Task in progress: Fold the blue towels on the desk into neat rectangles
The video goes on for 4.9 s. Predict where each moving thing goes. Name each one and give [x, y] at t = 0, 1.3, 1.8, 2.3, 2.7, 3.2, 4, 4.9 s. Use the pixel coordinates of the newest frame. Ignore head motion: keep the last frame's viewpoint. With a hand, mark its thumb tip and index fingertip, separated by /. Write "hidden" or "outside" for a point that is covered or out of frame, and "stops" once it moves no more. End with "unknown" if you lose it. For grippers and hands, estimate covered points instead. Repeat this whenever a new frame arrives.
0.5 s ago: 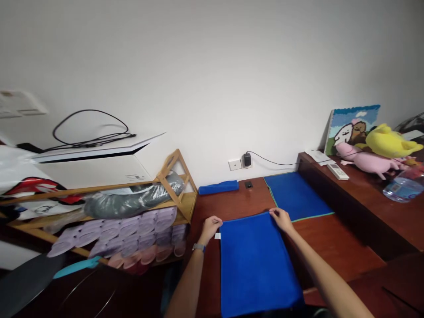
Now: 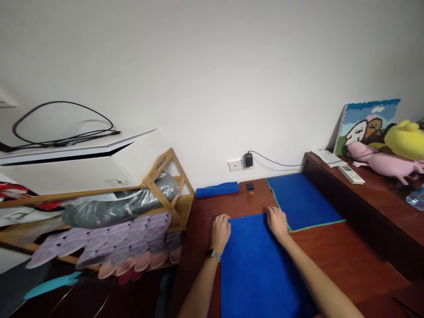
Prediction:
left hand: [228, 223]/[233, 218] [227, 272]/[220, 254] [242, 241]/[237, 227] [268, 233]/[267, 221] [244, 234]/[240, 221] [224, 236]/[220, 225] [255, 234]/[252, 221] [276, 232]/[272, 218]
right hand: [268, 213]/[264, 209] [270, 236]/[268, 222] [270, 233]/[271, 219] [271, 232]/[271, 219] stops

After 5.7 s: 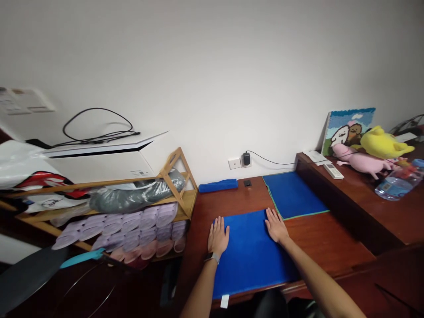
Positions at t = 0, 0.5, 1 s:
left hand: [227, 227]/[223, 217] [239, 232]/[238, 221] [261, 252]/[255, 237]
right hand: [267, 220]/[267, 210] [277, 250]/[276, 235] [278, 251]/[276, 236]

